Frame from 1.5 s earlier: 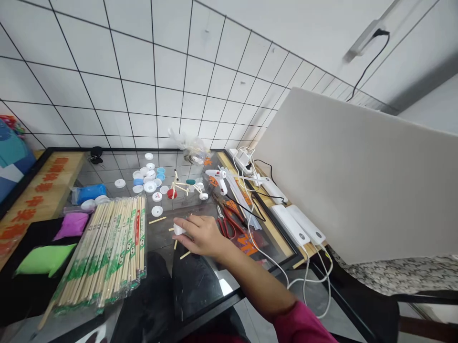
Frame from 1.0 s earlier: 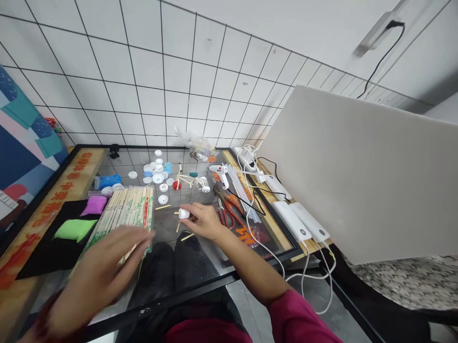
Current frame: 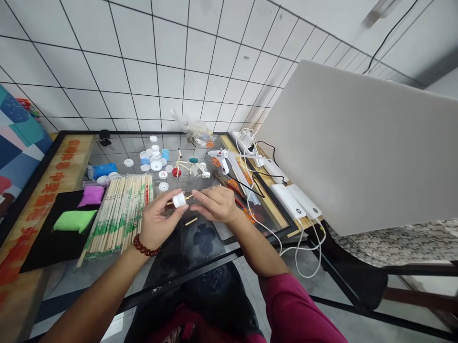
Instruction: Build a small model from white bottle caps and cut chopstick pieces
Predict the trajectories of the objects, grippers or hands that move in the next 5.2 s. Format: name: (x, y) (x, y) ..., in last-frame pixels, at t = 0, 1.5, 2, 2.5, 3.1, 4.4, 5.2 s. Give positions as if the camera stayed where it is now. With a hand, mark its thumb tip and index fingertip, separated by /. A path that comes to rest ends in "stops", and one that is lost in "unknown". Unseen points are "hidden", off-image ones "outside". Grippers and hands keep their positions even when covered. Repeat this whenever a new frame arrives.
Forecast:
left hand: (186, 206)/(182, 191) (187, 208)/(186, 198) (184, 208)/(184, 194) (185, 208)/(186, 196) (187, 204)/(187, 201) (186, 204)/(181, 195) (182, 202)/(177, 198)
right hand: (192, 208)/(190, 192) (190, 210)/(184, 199) (189, 209)/(182, 198) (187, 209)/(183, 194) (186, 213)/(184, 198) (187, 209)/(185, 190) (186, 210)/(186, 193)

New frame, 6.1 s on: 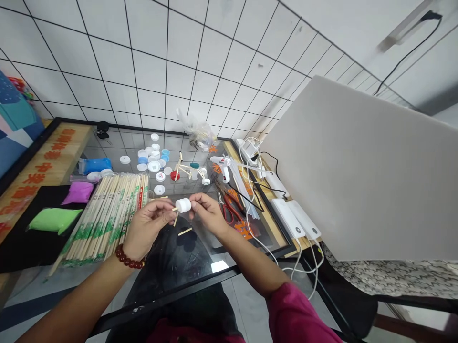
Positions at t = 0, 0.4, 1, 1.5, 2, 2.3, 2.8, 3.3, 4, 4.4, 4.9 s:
white bottle-cap wheel on a wooden axle: (183, 205) (184, 213) (185, 219) (184, 221) (179, 207) (179, 205) (181, 214) (182, 218) stops
left hand: (174, 207)/(172, 207) (182, 230)/(186, 204) (183, 232)/(188, 210) (182, 233)/(186, 213) (178, 213)/(177, 197) (181, 217)/(178, 196) (182, 220)/(186, 205) (182, 222)/(187, 209) (185, 221)/(189, 210) (185, 223)/(187, 212) (186, 229)/(186, 207)
right hand: (189, 204)/(188, 205) (189, 205)/(189, 208) (188, 210)/(188, 212) (188, 211)/(186, 214) (186, 208)/(184, 200) (184, 208)/(184, 208) (186, 223)/(181, 204) (188, 222)/(182, 213) (187, 224)/(182, 209) stops

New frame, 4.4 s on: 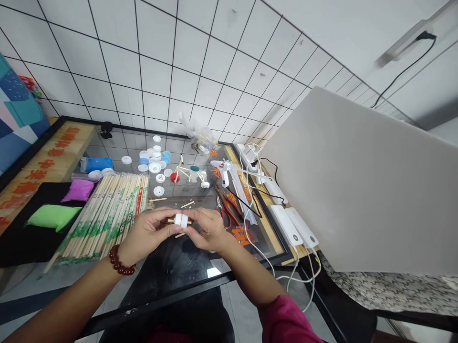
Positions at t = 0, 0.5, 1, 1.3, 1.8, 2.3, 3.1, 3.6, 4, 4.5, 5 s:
white bottle-cap wheel on a wooden axle: (181, 220) (180, 220) (176, 214) (180, 217) (182, 220) (176, 218) (171, 213) (168, 210) (174, 209) (173, 213) (174, 217)
left hand: (183, 226)/(186, 214) (183, 231)/(185, 210) (175, 211)/(180, 208) (179, 215)/(183, 214) (180, 218)/(184, 219) (175, 205)/(179, 218) (166, 213)/(168, 194) (164, 218)/(169, 196) (167, 213)/(169, 209) (166, 215)/(163, 225) (167, 222)/(164, 225)
right hand: (182, 227)/(181, 215) (181, 227)/(180, 212) (181, 224)/(178, 201) (179, 226)/(177, 211) (177, 232)/(177, 213) (180, 222)/(176, 212) (189, 215)/(176, 202) (179, 215)/(177, 206) (179, 212)/(179, 211) (180, 215)/(180, 216) (180, 216)/(178, 219)

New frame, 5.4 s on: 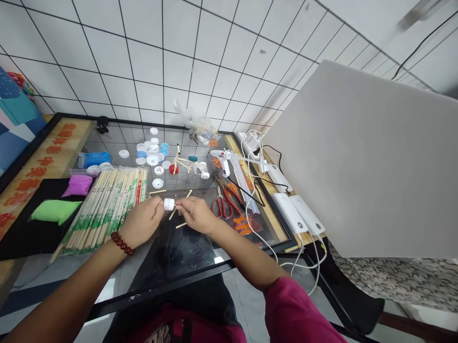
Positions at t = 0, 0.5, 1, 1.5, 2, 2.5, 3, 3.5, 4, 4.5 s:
white bottle-cap wheel on a wooden axle: (169, 204) (174, 207) (176, 210) (169, 205) (178, 202) (171, 200) (177, 206) (179, 209) (179, 212) (178, 214)
left hand: (162, 203)/(158, 213) (167, 210)/(163, 219) (169, 215)/(166, 219) (162, 205)/(160, 216) (162, 195)/(160, 206) (171, 204)/(172, 192) (176, 207)/(171, 200) (172, 212)/(167, 222) (170, 215)/(168, 221) (170, 219)/(171, 224)
right hand: (176, 208)/(174, 208) (181, 207)/(179, 210) (183, 208)/(181, 213) (173, 213)/(176, 214) (173, 212)/(175, 199) (174, 212)/(176, 195) (171, 216)/(173, 199) (174, 218)/(173, 206) (173, 220)/(173, 208) (171, 224)/(173, 213)

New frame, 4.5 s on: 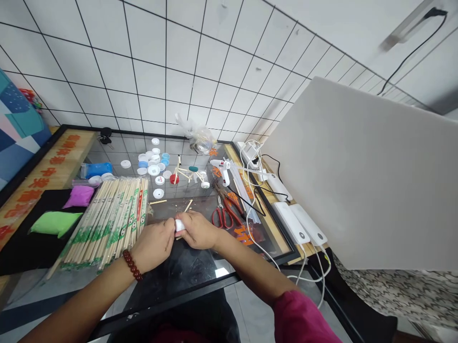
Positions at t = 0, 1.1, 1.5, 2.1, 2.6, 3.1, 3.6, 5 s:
white bottle-cap wheel on a wooden axle: (180, 225) (180, 220) (179, 221) (179, 219) (179, 220) (177, 223) (173, 214) (173, 214)
left hand: (171, 230)/(172, 236) (177, 222)/(170, 236) (177, 223)/(171, 236) (174, 218)/(168, 231) (170, 222)/(168, 232) (168, 224)/(167, 233) (167, 214)/(163, 229) (169, 217)/(161, 193)
right hand: (173, 235)/(174, 224) (178, 226)/(173, 215) (176, 228)/(171, 217) (175, 228)/(172, 215) (177, 230)/(171, 216) (175, 231)/(169, 218) (178, 218)/(176, 210) (194, 217)/(179, 200)

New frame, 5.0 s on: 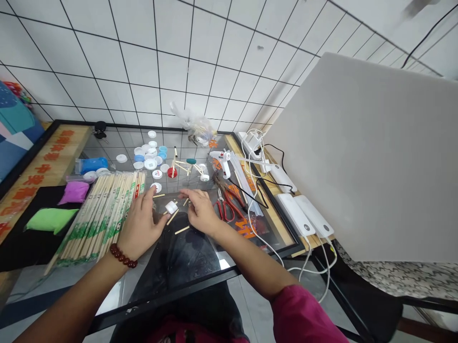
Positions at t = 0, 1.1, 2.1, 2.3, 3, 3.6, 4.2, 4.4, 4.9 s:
white bottle-cap wheel on a wooden axle: (171, 207) (171, 207) (165, 201) (170, 197) (171, 199) (166, 201) (158, 194) (161, 196) (153, 194)
white hot glue gun: (222, 159) (222, 159) (222, 159) (222, 159) (222, 159) (222, 159) (222, 159) (222, 157) (236, 154)
left hand: (167, 211)/(157, 186) (158, 214)/(173, 198) (166, 207)/(165, 194) (170, 202)/(172, 191) (173, 207)/(172, 193) (171, 208)/(168, 194) (161, 198)/(163, 190) (156, 193)/(163, 190) (152, 194)/(158, 192)
right hand: (192, 210)/(177, 193) (195, 203)/(184, 199) (173, 207)/(170, 201) (177, 198)/(175, 200) (176, 204)/(169, 195) (180, 204)/(175, 199) (225, 172)/(230, 168) (220, 164)/(224, 165) (234, 165)/(232, 159)

